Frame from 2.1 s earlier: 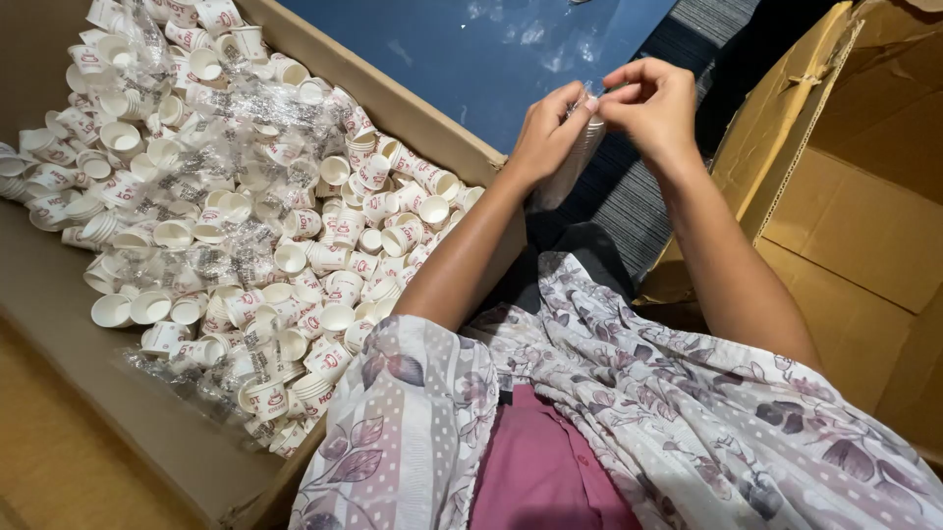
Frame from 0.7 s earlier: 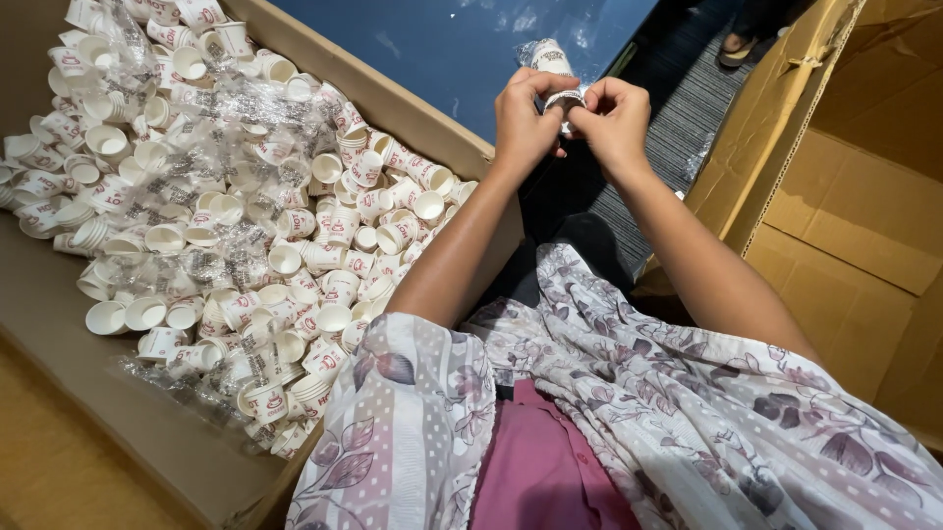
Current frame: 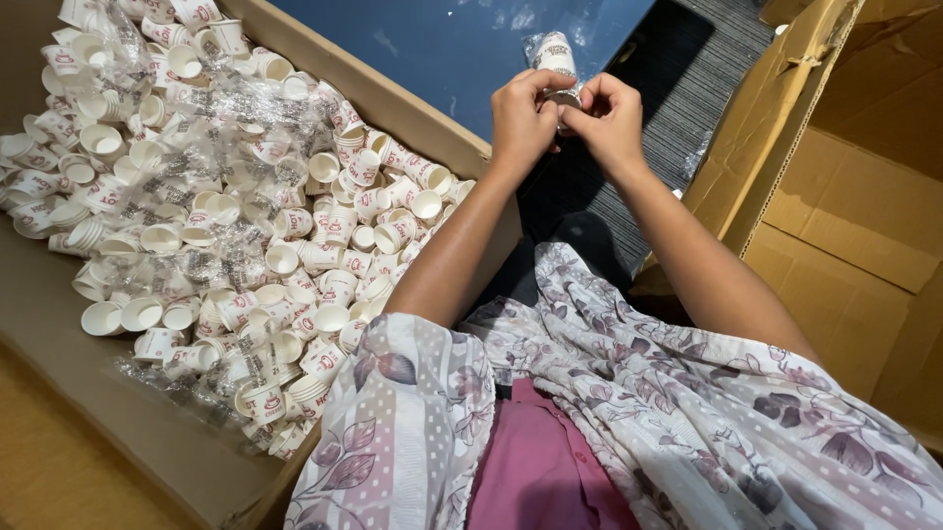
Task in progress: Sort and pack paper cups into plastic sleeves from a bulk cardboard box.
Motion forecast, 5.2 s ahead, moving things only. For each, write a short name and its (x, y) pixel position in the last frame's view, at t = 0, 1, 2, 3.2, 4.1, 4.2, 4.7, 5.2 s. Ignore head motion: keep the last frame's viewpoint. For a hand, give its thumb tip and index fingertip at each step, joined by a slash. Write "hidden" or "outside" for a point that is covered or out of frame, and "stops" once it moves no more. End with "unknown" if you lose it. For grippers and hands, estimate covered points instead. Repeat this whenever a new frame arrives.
sleeved stack of paper cups: (557, 77) (670, 2) outside hidden hidden outside stops
stack of white paper cups with red print: hidden hidden hidden hidden hidden hidden (233, 246) (205, 258)
left hand: (551, 101)/(568, 76) (539, 75)/(522, 32) (533, 65)/(515, 40) (279, 279)/(272, 278) (278, 245)/(277, 235) (274, 246)/(272, 236) (235, 241)/(228, 231) (203, 253)/(218, 255)
right hand: (562, 107)/(583, 107) (620, 27)/(643, 20) outside (326, 175)/(299, 184) (304, 212)/(308, 205) (312, 219)/(312, 206) (214, 246)/(259, 254) (237, 239)/(202, 227)

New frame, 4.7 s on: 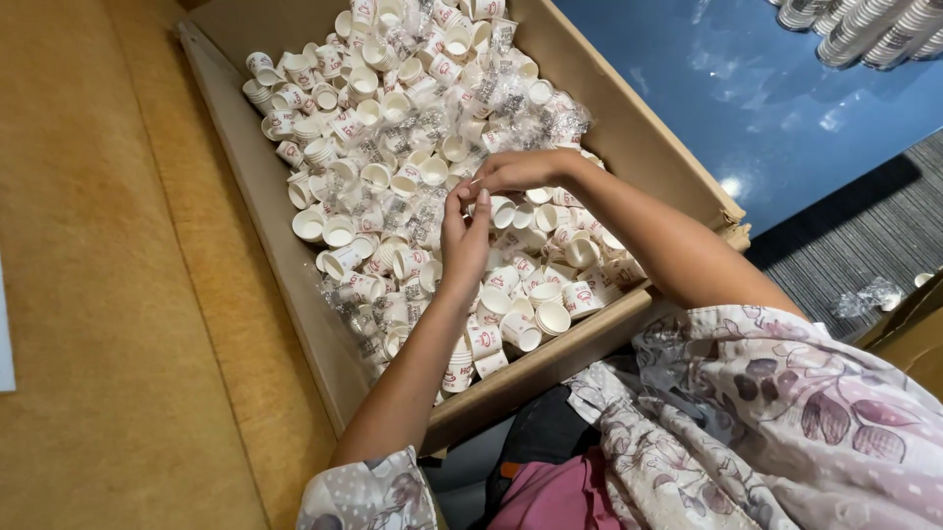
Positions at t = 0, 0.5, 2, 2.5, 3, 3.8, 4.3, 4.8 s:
stack of white paper cups with red print: (474, 197) (460, 199) (453, 207) (463, 212) stops
left hand: (485, 194)/(473, 182) (462, 195)/(464, 200) (449, 189)/(443, 190) (463, 196)/(453, 196) (468, 196)/(456, 194) (463, 194)/(466, 195) (469, 194)/(475, 195) (472, 196)/(479, 203)
right hand: (465, 191)/(487, 213) (502, 195)/(470, 171) (469, 266)/(457, 257) (478, 312)/(467, 291) (470, 298)/(462, 286) (464, 132)/(446, 149) (464, 141)/(450, 166) (468, 183)/(454, 187)

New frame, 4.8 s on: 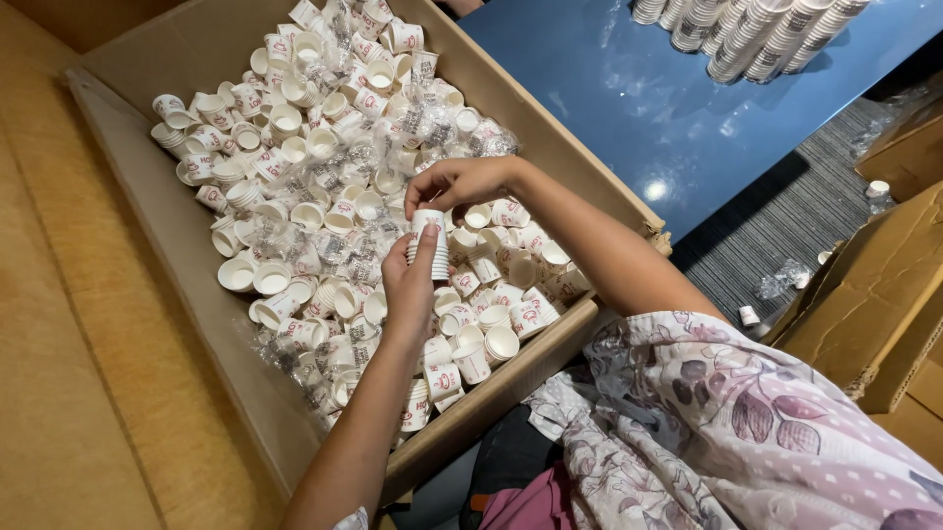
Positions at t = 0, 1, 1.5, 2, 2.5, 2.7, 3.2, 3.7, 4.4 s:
stack of white paper cups with red print: (429, 244) (437, 226) (442, 227) (433, 222) (415, 231) (414, 233) (443, 230) (442, 234) (431, 234)
left hand: (429, 228)/(437, 232) (446, 220)/(425, 205) (449, 221)/(431, 206) (437, 213)/(423, 201) (414, 213)/(397, 220) (410, 207)/(401, 210) (452, 221)/(439, 214) (447, 223)/(440, 219) (433, 222)/(427, 216)
right hand: (423, 214)/(410, 220) (436, 286)/(423, 278) (436, 282)/(416, 271) (436, 229)/(411, 218) (431, 204)/(391, 211) (426, 213)/(387, 213) (465, 254)/(445, 218) (478, 257)/(439, 212) (436, 171)/(391, 171)

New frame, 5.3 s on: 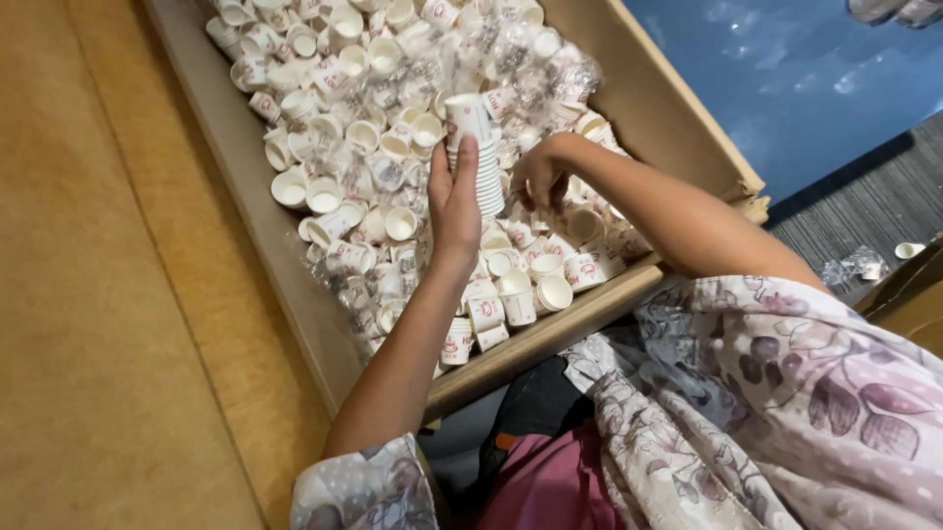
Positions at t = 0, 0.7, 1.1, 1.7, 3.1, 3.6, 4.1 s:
stack of white paper cups with red print: (474, 153) (485, 163) (477, 164) (466, 151) (498, 164) (517, 182) (510, 178)
left hand: (465, 142)/(468, 126) (485, 151)/(477, 140) (468, 143)/(456, 123) (458, 135)/(467, 131) (503, 167)/(477, 143) (522, 179)/(505, 151) (509, 168)/(490, 142)
right hand: (550, 213)/(537, 211) (486, 86)/(450, 96) (481, 114)/(432, 112) (550, 172)/(540, 137) (560, 147)/(523, 123) unknown

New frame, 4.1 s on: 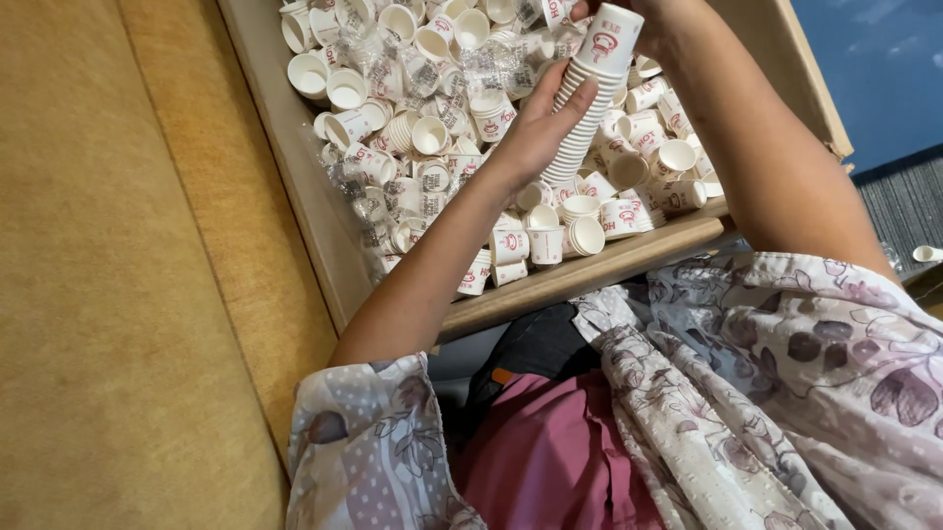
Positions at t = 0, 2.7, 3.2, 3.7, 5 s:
stack of white paper cups with red print: (586, 100) (558, 67) (570, 71) (565, 63) outside
left hand: (596, 85)/(575, 52) (556, 54)/(531, 6) (570, 60)/(546, 11) (564, 54)/(555, 27) (551, 58)/(527, 42)
right hand: outside (579, 101)/(573, 97) unknown

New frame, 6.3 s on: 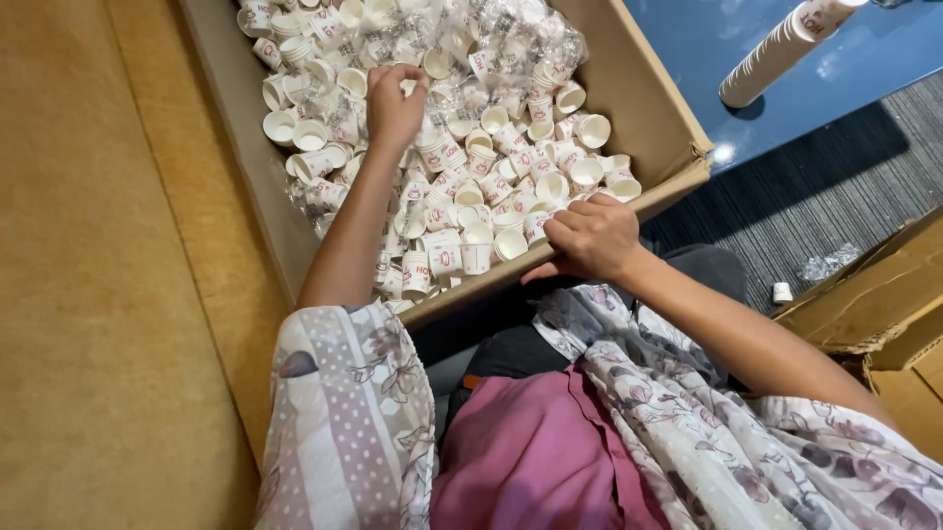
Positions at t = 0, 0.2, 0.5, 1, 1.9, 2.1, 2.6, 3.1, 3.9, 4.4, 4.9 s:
stack of white paper cups with red print: (778, 52) (778, 52) (778, 52) (778, 52) (778, 52) (778, 52) (778, 52) (778, 52) (780, 56) (776, 89) (726, 203)
clear plastic sleeve: hidden hidden (480, 44) (600, 74) (659, 185) (739, 174) (896, 125) outside (791, 47) (791, 83) (716, 209)
left hand: (423, 74)/(415, 75) (448, 72)/(457, 57) (437, 31)/(449, 23) outside (637, 88)/(645, 46) (662, 88)/(670, 41) (741, 92)/(758, 50) (790, 39)/outside (720, 89)/(723, 83) (740, 96)/(773, 57) (766, 141)/(789, 104)
right hand: (522, 275)/(567, 241) (521, 272)/(566, 235) (520, 271)/(564, 233) (583, 182)/(584, 178) (708, 92)/(708, 80) (755, 54)/(743, 54) (821, 36)/(813, 42) outside/(892, 4) (770, 98)/(773, 93) (799, 76)/(795, 72) (802, 115)/(793, 132)

